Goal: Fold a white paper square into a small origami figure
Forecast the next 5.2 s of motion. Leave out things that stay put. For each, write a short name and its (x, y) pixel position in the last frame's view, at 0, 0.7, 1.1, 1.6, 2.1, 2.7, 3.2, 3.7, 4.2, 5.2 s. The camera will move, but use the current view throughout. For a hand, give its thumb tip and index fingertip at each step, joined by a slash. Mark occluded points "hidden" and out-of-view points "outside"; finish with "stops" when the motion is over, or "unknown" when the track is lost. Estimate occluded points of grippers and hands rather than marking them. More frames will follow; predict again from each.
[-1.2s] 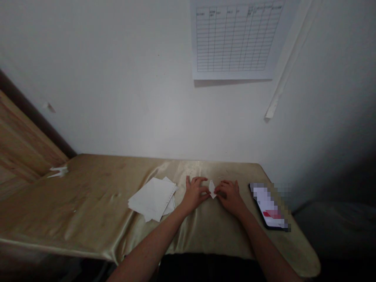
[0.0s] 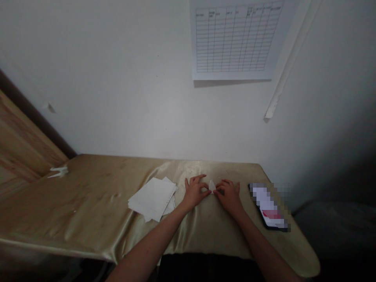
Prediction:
left hand: (210, 193)/(209, 191) (210, 193)/(209, 190) (209, 192)/(210, 184) (210, 192)/(209, 188) (209, 192)/(211, 182) (210, 192)/(211, 184) (211, 191)/(210, 180) (210, 192)/(209, 182) (209, 192)/(208, 189) (212, 191)/(212, 187)
right hand: (216, 190)/(215, 193) (215, 190)/(215, 192) (216, 191)/(217, 189) (216, 191)/(216, 188) (215, 191)/(216, 187) (215, 191)/(214, 189) (215, 192)/(212, 184) (216, 192)/(213, 184) stops

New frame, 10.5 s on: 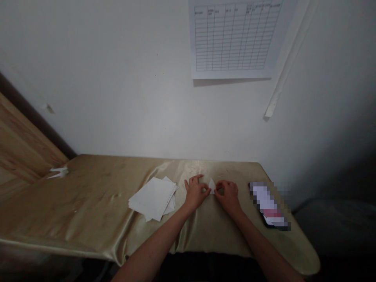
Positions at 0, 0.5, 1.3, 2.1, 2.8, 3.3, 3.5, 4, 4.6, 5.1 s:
left hand: (210, 191)/(209, 191) (210, 192)/(211, 188) (210, 191)/(212, 186) (210, 191)/(212, 179) (211, 193)/(211, 186) (211, 192)/(210, 180) stops

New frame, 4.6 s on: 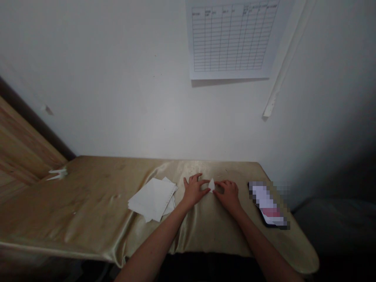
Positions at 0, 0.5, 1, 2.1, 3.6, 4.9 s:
left hand: (209, 190)/(209, 182) (208, 189)/(209, 183) (208, 189)/(208, 188) (209, 194)/(210, 193) (208, 194)/(209, 191) (208, 193)/(205, 178)
right hand: (215, 191)/(215, 183) (216, 190)/(215, 184) (216, 190)/(214, 187) (217, 191)/(212, 191) (213, 191)/(215, 192) (214, 191)/(214, 183)

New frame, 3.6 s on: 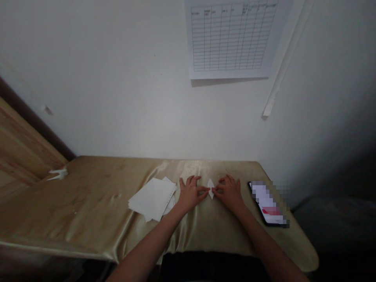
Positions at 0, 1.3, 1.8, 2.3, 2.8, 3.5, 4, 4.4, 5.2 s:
left hand: (208, 193)/(209, 190) (208, 192)/(205, 177) (208, 190)/(205, 175) (206, 189)/(204, 176) (209, 190)/(208, 186) (210, 193)/(210, 183) (210, 193)/(210, 184) (210, 193)/(210, 189) (210, 195)/(211, 193)
right hand: (213, 190)/(215, 191) (214, 190)/(214, 182) (218, 185)/(217, 183) (218, 186)/(218, 186) (216, 188)/(213, 190) (216, 189)/(216, 186) (217, 189)/(216, 189) stops

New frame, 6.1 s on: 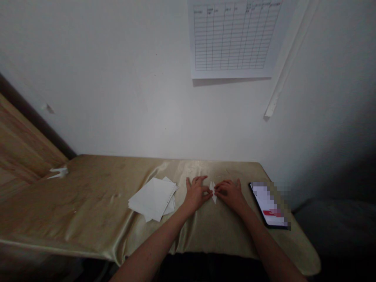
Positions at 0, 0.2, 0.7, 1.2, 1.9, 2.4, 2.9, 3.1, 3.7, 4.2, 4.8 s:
small folded white origami paper: (213, 192) (213, 191) (213, 192) (213, 193) (213, 191) (213, 191) (215, 191) (216, 191) (213, 186) stops
left hand: (212, 196)/(211, 194) (211, 196)/(212, 191) (212, 194)/(211, 192) (212, 198)/(212, 192) (214, 198)/(208, 183) (210, 196)/(211, 187) stops

